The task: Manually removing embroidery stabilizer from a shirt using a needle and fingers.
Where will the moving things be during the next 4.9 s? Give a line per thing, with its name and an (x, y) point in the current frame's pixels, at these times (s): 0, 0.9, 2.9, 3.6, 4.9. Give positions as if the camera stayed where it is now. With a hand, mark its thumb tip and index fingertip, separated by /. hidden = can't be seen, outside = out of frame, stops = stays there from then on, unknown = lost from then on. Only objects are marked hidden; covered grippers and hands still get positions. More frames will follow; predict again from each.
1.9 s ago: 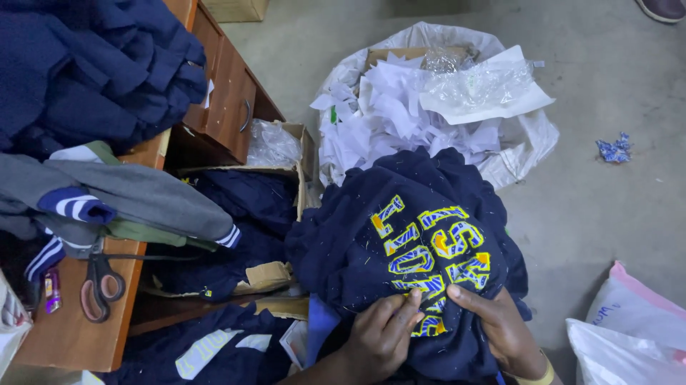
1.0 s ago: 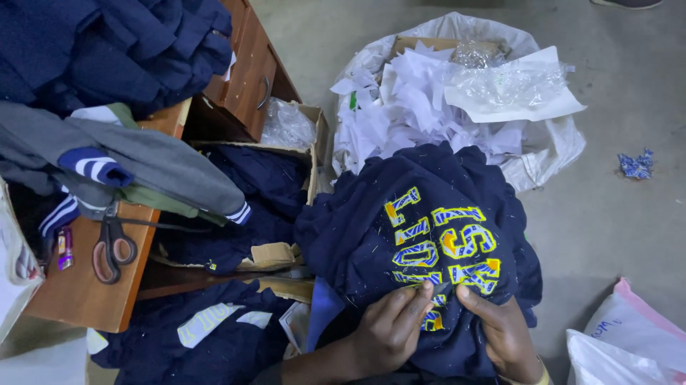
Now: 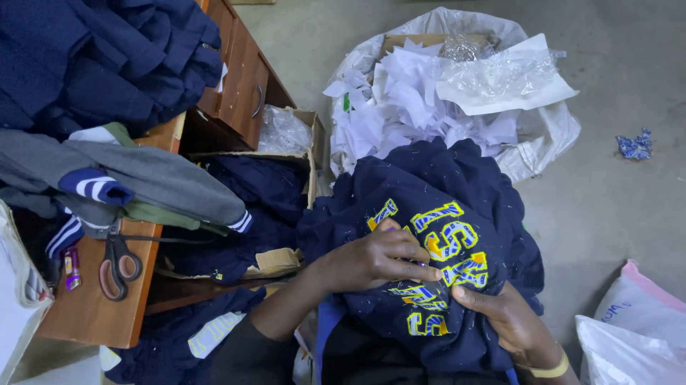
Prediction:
purple thread snips: (423, 273) (427, 310) hidden hidden (348, 290)
navy ISK LIONS shirt with orange patches: (429, 241) (431, 244) (516, 366) stops
navy ISK LIONS shirt with round logo: (263, 203) (263, 203) (310, 175) (407, 275) (466, 301)
left hand: (414, 276)/(437, 278) (423, 321)/(435, 299) (328, 180)/(328, 192) (519, 354)/(545, 350) (375, 314)/(380, 300)
right hand: (457, 283)/(447, 252) (467, 318)/(460, 274) (534, 335)/(541, 304) (502, 303)/(505, 262) unknown

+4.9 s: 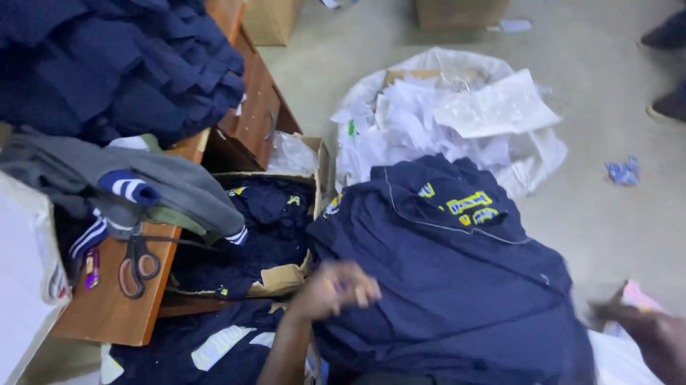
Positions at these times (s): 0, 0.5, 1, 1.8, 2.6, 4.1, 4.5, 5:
purple thread snips: (343, 284) (291, 308) (200, 349) hidden (444, 348) (426, 296) (428, 275) (420, 262)
navy ISK LIONS shirt with round logo: (450, 294) (430, 290) (342, 178) (438, 241) (436, 240) (429, 246) (428, 234) (430, 228)
left hand: (367, 305)/(372, 294) (325, 201)/(333, 191) (214, 355)/(245, 297) (419, 270)/(432, 258) (450, 337)/(452, 333) (432, 300)/(440, 273) (432, 282)/(437, 267) (427, 266)/(428, 251)

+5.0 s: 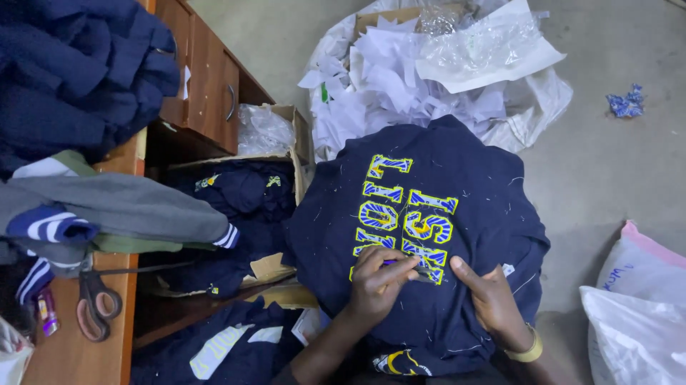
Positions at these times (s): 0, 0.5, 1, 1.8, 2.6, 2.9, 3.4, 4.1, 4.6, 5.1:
purple thread snips: (409, 271) (409, 270) (418, 266) (417, 265) (414, 262) (416, 260) (411, 265) (419, 271) (434, 304) (434, 309)
left hand: (418, 273)/(417, 259) (425, 278)/(424, 264) (428, 269)/(426, 262) (430, 269)/(427, 260) (431, 265)/(428, 256) (431, 265)/(427, 257) (424, 279)/(422, 263) (432, 282)/(429, 269) (445, 310)/(432, 295) (441, 313)/(430, 300)
right hand: (452, 256)/(439, 245) (454, 256)/(443, 244) (454, 255)/(442, 246) (455, 255)/(444, 247) (456, 258)/(448, 237) (460, 256)/(450, 235) (468, 271)/(453, 257) (463, 265)/(456, 237) (459, 284)/(463, 254) (460, 289)/(461, 260)

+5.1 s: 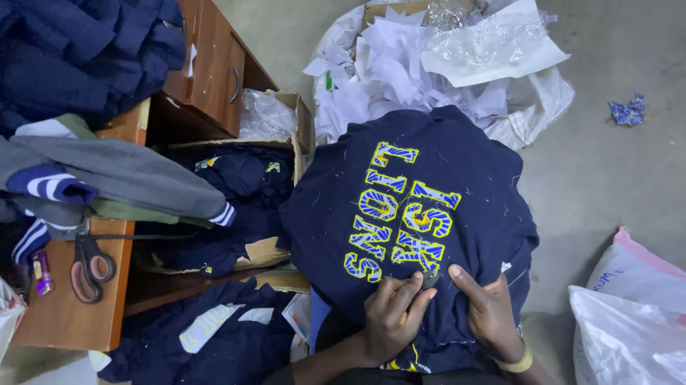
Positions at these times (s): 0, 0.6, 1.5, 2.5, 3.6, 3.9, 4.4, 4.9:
purple thread snips: (424, 284) (427, 282) (413, 257) (403, 228) (410, 230) (409, 233) (405, 237) (387, 236)
navy ISK LIONS shirt with round logo: (413, 221) (411, 222) (410, 213) stops
left hand: (431, 289)/(421, 275) (432, 288)/(424, 274) (418, 264)/(417, 255) (405, 236)/(403, 219) (413, 235)/(410, 226) (410, 240)/(407, 227) (406, 242)/(402, 229) (397, 238)/(390, 224)
right hand: (451, 267)/(454, 240) (454, 284)/(452, 264) (447, 262)/(440, 238) (430, 248)/(426, 238) (428, 247)/(426, 230) (431, 247)/(433, 221) (433, 250)/(430, 233) (440, 260)/(427, 246)

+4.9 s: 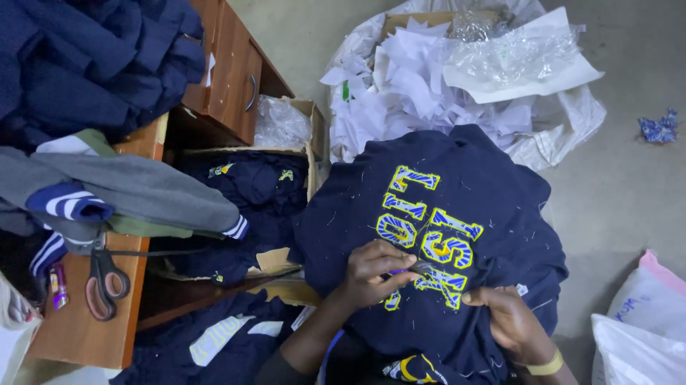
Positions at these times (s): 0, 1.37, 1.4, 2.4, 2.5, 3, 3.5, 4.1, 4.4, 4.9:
purple thread snips: (407, 272) (407, 279) (406, 278) (417, 287) (413, 284) (398, 277) (411, 296) (409, 303) (400, 304) (394, 285)
left hand: (417, 274)/(411, 260) (414, 286)/(410, 271) (413, 287)/(409, 271) (415, 291)/(413, 282) (413, 290)/(410, 278) (413, 288)/(409, 268) (418, 307)/(408, 294) (415, 309)/(408, 300) (403, 310)/(400, 296) (406, 292)/(407, 287)
right hand: (460, 296)/(447, 279) (459, 291)/(453, 264) (461, 290)/(452, 265) (462, 289)/(453, 268) (460, 288)/(452, 267) (452, 291)/(443, 291) (465, 297)/(450, 282) (465, 301)/(455, 285) (459, 283)/(440, 272) (466, 284)/(454, 276)

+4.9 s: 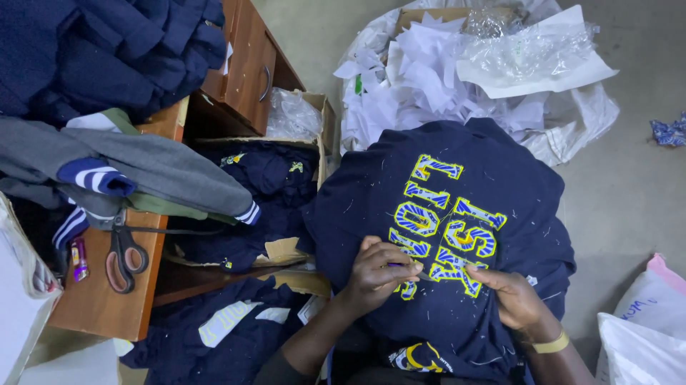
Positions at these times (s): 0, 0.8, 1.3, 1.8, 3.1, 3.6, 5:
purple thread snips: (407, 268) (417, 287) (412, 270) (420, 273) (425, 282) (426, 281) (409, 277)
left hand: (419, 275)/(421, 270) (428, 293)/(424, 277) (417, 276)/(410, 263) (423, 278)/(417, 265) (433, 292)/(419, 278) (429, 290)/(421, 279) (420, 286)/(422, 272)
right hand: (476, 275)/(463, 268) (474, 288)/(467, 274) (480, 293)/(472, 280) (472, 291)/(462, 275) (473, 278)/(456, 269) (474, 281)/(464, 272) (473, 294)/(464, 279)

